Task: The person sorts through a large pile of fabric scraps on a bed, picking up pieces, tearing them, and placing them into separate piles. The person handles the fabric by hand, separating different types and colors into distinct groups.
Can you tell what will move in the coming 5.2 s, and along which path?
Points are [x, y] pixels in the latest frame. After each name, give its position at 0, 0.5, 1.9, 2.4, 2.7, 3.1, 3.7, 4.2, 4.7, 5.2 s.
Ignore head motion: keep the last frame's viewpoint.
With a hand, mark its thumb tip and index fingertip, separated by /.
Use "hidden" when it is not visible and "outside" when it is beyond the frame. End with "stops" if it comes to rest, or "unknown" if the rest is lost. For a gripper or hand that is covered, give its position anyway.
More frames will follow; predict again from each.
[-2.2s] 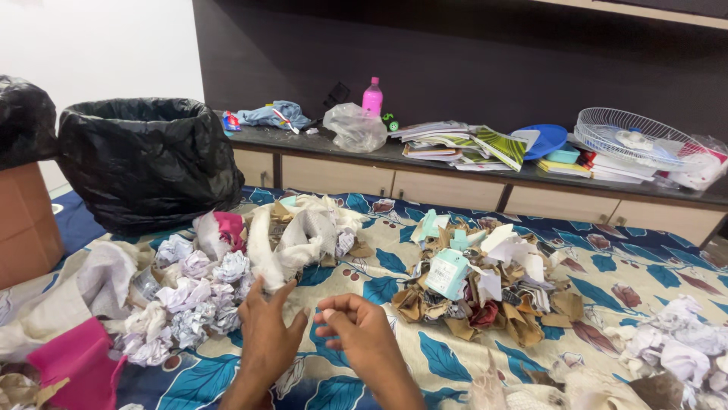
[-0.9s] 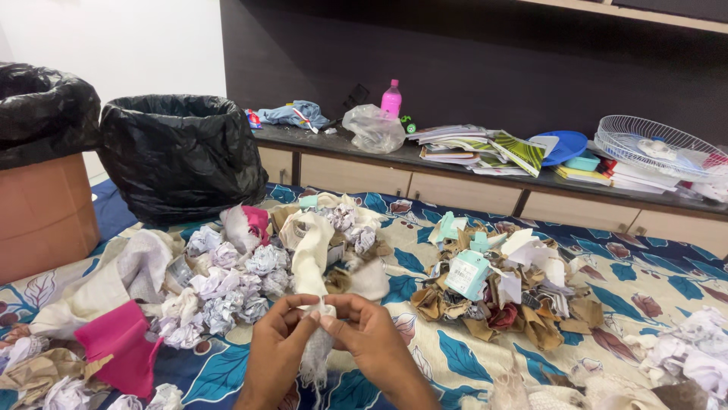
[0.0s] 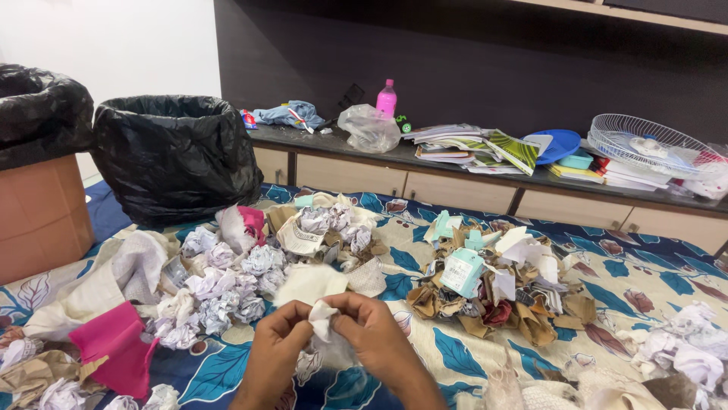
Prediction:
white cloth scrap: [321, 310] [335, 322] [324, 336] [317, 341] [320, 318] [316, 318] [322, 313] [335, 311] [346, 315] [425, 366]
left hand: [313, 323]/[322, 320] [324, 320]/[330, 308] [308, 325]/[318, 307] [306, 324]/[315, 301] [300, 310]/[321, 303] [315, 322]/[324, 307] [314, 327]/[318, 320] [310, 311]/[332, 316] [333, 322]/[335, 313] [398, 364]/[402, 346]
right hand: [329, 318]/[317, 307] [342, 313]/[336, 299] [346, 306]/[335, 299] [328, 323]/[327, 311] [344, 313]/[338, 301] [340, 314]/[325, 306] [340, 320]/[337, 301] [330, 321]/[335, 300] [346, 312]/[333, 300] [426, 364]/[414, 349]

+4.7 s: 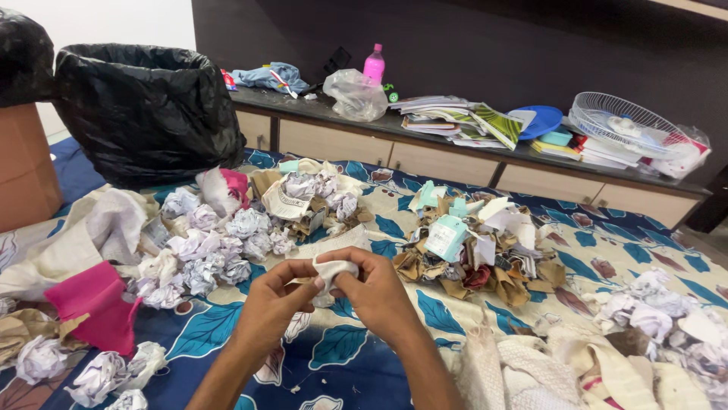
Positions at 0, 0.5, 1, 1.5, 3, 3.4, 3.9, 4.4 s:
white cloth scrap: [332, 274] [411, 320] [552, 379] [536, 391] [571, 396] [571, 396] hidden hidden
textured off-white fabric strip with buttons: [339, 243] [339, 243] [339, 243] [339, 243] [339, 243] [339, 243] [339, 243] [311, 252]
left hand: [319, 282]/[320, 274] [383, 320]/[387, 304] [485, 379]/[499, 357] [491, 394]/[509, 366] [507, 371]/[510, 322] [459, 311]/[477, 299] [309, 250]/[322, 241] [301, 271]/[301, 263]
right hand: [332, 272]/[319, 260] [413, 317]/[401, 304] outside/[549, 363] outside/[534, 377] outside/[605, 396] [574, 373]/[534, 321] [367, 241]/[356, 226] [321, 261]/[315, 251]

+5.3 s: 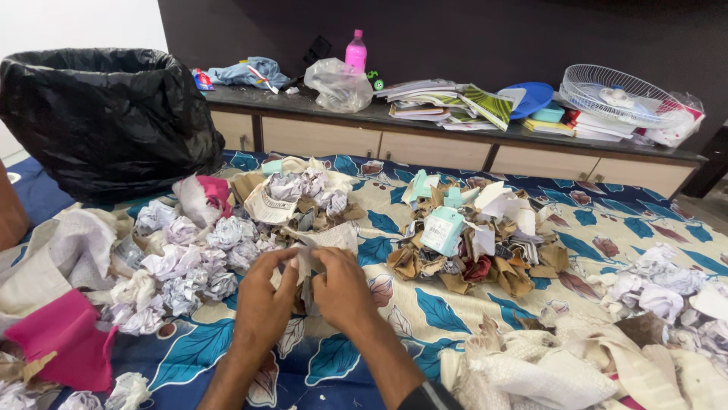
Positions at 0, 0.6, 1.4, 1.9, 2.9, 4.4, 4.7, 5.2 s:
textured off-white fabric strip with buttons: [315, 244] [309, 248] [303, 252] [300, 250] [308, 256] [309, 250] [303, 256] [290, 251]
left hand: [293, 263]/[291, 252] [296, 260]/[292, 268] [296, 268]/[301, 255] [303, 269]/[282, 227] [297, 272]/[307, 262] [293, 262]/[287, 236] [288, 260]/[289, 245] [285, 260]/[284, 246]
right hand: [320, 274]/[316, 251] [311, 278]/[299, 273] [310, 265]/[317, 241] [321, 256]/[317, 241] [312, 278]/[304, 242] [324, 266]/[320, 228] [327, 259]/[308, 237] [311, 267]/[299, 242]

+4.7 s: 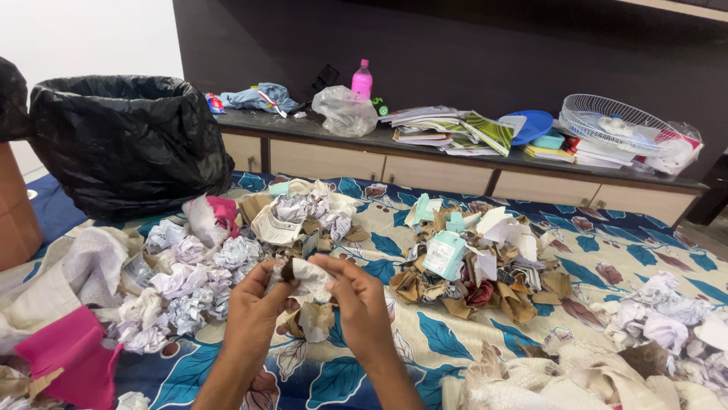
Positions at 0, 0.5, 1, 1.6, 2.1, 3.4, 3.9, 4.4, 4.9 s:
textured off-white fabric strip with buttons: [307, 279] [295, 274] [315, 267] [459, 319] [585, 409] outside outside outside outside
pile of cream fabric scraps: [574, 380] [574, 380] [574, 380] [574, 380] [574, 380] [574, 380] [574, 380] outside outside
left hand: [292, 282]/[293, 268] [289, 282]/[289, 268] [306, 274]/[313, 257] [444, 336]/[449, 319] outside/[533, 348] outside outside outside/[561, 396] outside/[552, 380]
right hand: [331, 282]/[313, 260] [316, 290]/[303, 265] [314, 277]/[313, 251] [472, 335]/[462, 296] outside/[585, 385] outside outside outside outside

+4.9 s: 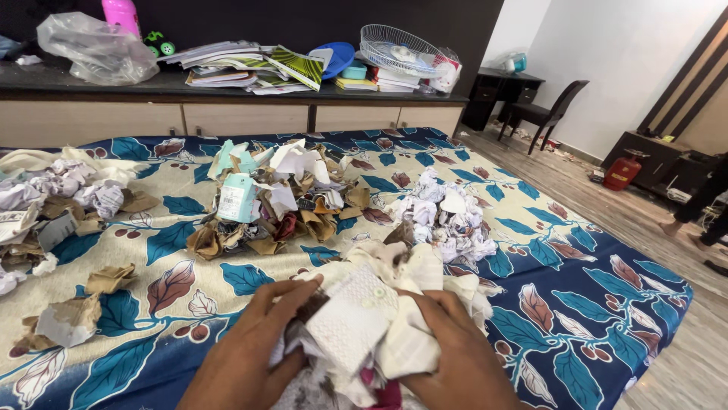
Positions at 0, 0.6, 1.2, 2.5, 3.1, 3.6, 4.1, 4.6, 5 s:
textured off-white fabric strip with buttons: [353, 319] [315, 308] [316, 312] [322, 291] hidden hidden hidden [284, 272] [284, 272]
pile of cream fabric scraps: [375, 330] [365, 333] [369, 360] [375, 357] [371, 352] [357, 355] [355, 351] [360, 343] [343, 350]
left hand: [305, 360]/[317, 278] [279, 368]/[312, 297] outside/[312, 299] [299, 376]/[309, 283] [404, 321]/[400, 243] [370, 310]/[379, 264] [382, 327]/[390, 274] outside/[361, 303] outside/[357, 374]
right hand: [387, 373]/[399, 286] [350, 391]/[361, 303] outside/[377, 342] outside/[367, 323] outside/[451, 290] [419, 379]/[433, 303] outside/[434, 328] outside/[422, 387] outside

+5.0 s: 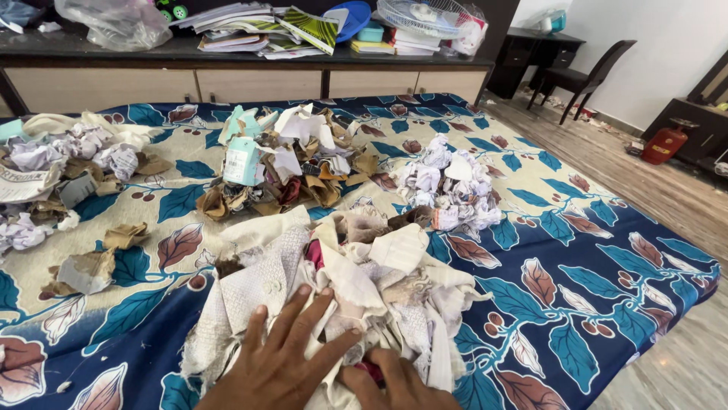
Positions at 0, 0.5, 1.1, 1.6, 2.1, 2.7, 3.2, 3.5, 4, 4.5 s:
textured off-white fabric strip with buttons: [259, 285] [262, 253] [254, 240] [249, 233] stops
pile of cream fabric scraps: [336, 305] [337, 307] [334, 293] [330, 245] stops
brown and grey cardboard scrap: [83, 271] [83, 271] [83, 271] [83, 271] [83, 271] [87, 257] [84, 256] [100, 242] [112, 227] [117, 201]
left hand: [323, 366]/[348, 328] [321, 356]/[339, 289] [318, 346]/[325, 260] [286, 365]/[307, 275] [220, 310]/[217, 228] [87, 255]/[57, 224] [82, 262]/[68, 252] [86, 251]/[80, 236] [100, 241]/[94, 224] [111, 209]/[101, 209]
right hand: [358, 397]/[350, 369] [365, 386]/[361, 335] [371, 338]/[358, 300] [360, 348]/[357, 294] [232, 277]/[240, 247] [69, 234]/[85, 222] [102, 256]/[103, 228] [104, 254]/[110, 215] [127, 211]/[132, 200] [141, 196]/[145, 186]

